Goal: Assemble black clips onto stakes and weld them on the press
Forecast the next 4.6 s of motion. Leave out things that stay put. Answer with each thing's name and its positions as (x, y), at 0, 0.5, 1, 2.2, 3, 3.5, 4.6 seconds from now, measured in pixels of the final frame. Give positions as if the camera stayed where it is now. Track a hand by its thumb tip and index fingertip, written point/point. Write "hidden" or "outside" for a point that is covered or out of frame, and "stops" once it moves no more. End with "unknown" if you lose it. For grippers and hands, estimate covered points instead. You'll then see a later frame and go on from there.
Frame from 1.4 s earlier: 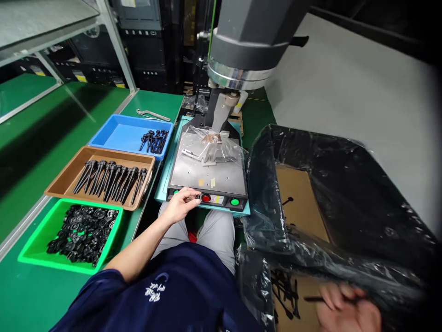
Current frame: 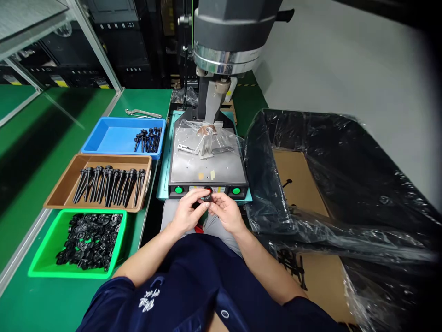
black plastic stake: (207, 204) (221, 212) (227, 216) (213, 140) (207, 136) (205, 137) (205, 139)
round black clip: (207, 197) (218, 195) (223, 199) hidden hidden hidden hidden
clear plastic film: (207, 141) (207, 141) (207, 141) (203, 139) (202, 138) (201, 139) (211, 149)
left hand: (208, 203)/(211, 193) (209, 191)/(209, 184) (202, 161)/(195, 162) (204, 149)/(195, 141) (208, 147)/(200, 138) (209, 147)/(201, 139) (215, 165)/(200, 149)
right hand: (209, 204)/(208, 199) (221, 195)/(216, 194) (226, 198)/(221, 196) (206, 147)/(208, 142) (206, 131)/(210, 126) (206, 132)/(209, 128) (222, 136)/(223, 135)

